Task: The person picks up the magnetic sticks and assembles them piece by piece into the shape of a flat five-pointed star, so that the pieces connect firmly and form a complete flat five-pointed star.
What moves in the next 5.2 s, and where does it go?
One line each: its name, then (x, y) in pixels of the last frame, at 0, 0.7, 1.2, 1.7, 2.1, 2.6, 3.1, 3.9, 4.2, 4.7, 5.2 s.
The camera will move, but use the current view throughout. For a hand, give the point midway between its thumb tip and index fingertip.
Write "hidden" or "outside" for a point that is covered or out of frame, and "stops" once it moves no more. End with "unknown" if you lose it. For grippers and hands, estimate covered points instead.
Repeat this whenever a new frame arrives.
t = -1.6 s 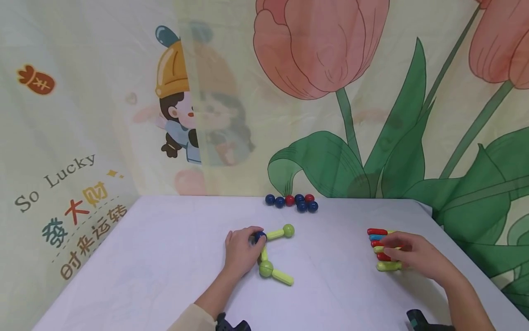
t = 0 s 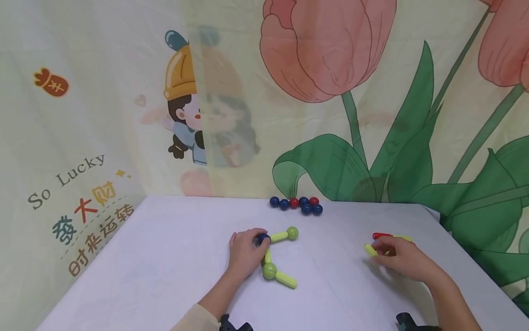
magnetic stick and ball assembly: (273, 257) (273, 256) (273, 256) (273, 257) (275, 258) (279, 261) (285, 268) stops
lime green magnetic stick: (372, 251) (336, 239) (316, 237) (308, 242) (306, 241) (306, 241) (298, 241) (295, 242) (294, 241) (292, 239) (290, 237)
left hand: (266, 237) (266, 237) (266, 238) (267, 238) (268, 239) (267, 240) (272, 244) (283, 240) stops
right hand: (371, 257) (334, 245) (315, 242) (308, 245) (308, 244) (307, 243) (304, 240) (301, 238) (302, 237) (307, 234) (315, 231)

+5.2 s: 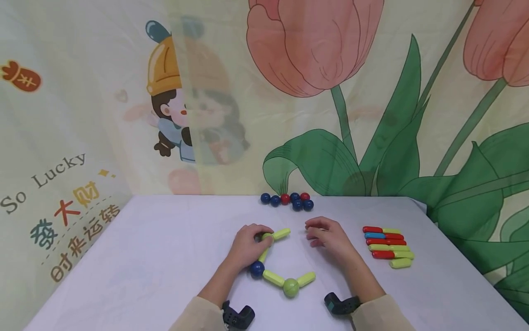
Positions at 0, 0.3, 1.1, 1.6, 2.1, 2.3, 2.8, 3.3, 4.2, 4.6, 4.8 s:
dark blue magnetic ball: (308, 205) (308, 205) (315, 212) (312, 222) (302, 233) (299, 235) stops
right hand: (306, 227) (314, 218) (313, 209) (308, 222) (297, 234) (295, 237) (294, 238) (307, 234) (359, 241) (386, 247) (397, 254)

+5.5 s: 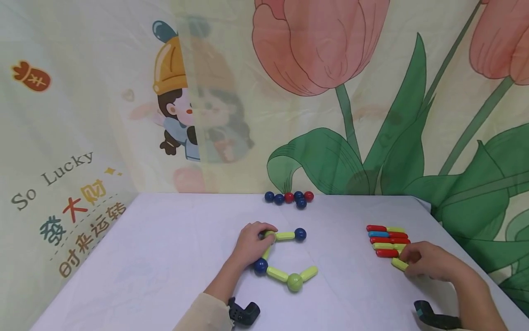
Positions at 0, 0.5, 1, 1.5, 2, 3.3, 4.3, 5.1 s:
lime green magnetic stick: (285, 236) (285, 236) (285, 236) (285, 235) (282, 235) (275, 242) (270, 252) (271, 253)
dark blue magnetic ball: (300, 234) (300, 234) (300, 234) (300, 234) (296, 232) (282, 230) (272, 232) (272, 234)
lime green magnetic stick: (400, 265) (375, 247) (332, 240) (310, 241) (308, 240) (297, 230) (286, 229) (288, 233)
right hand: (401, 269) (375, 251) (332, 245) (311, 245) (309, 243) (309, 256) (303, 254) (307, 230)

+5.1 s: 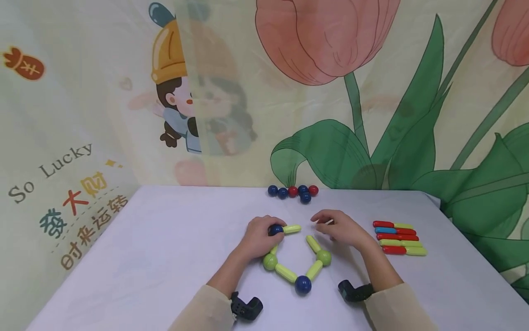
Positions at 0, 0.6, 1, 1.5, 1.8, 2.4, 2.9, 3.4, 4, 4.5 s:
dark blue magnetic ball: (306, 198) (306, 198) (314, 203) (314, 214) (310, 222) (305, 226) (305, 227) (306, 228) stops
right hand: (312, 226) (309, 204) (310, 203) (310, 213) (305, 223) (305, 225) (312, 245) (311, 237) stops

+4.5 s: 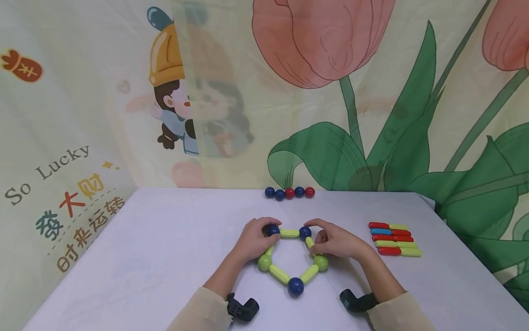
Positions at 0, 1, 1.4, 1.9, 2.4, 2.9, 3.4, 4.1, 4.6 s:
red magnetic stick: (389, 251) (387, 251) (386, 251) (388, 249) (383, 239) (342, 232) (323, 231) stops
right hand: (305, 240) (358, 236) (386, 250) (386, 255) (381, 246) (341, 239) (321, 237) (323, 237) (345, 237)

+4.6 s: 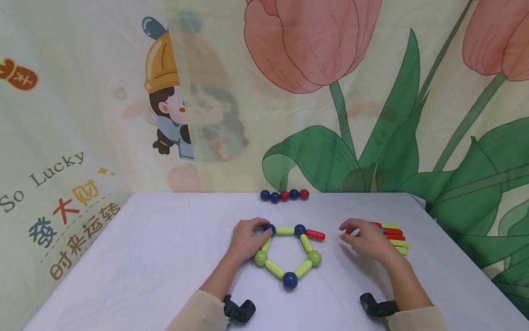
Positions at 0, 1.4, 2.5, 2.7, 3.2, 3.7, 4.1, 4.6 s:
lime green magnetic stick: (402, 250) (402, 250) (394, 251) (394, 251) (394, 251) (393, 256) (392, 256) (386, 246)
right hand: (339, 237) (378, 233) (392, 248) (391, 248) (394, 252) (391, 258) (389, 258) (385, 248)

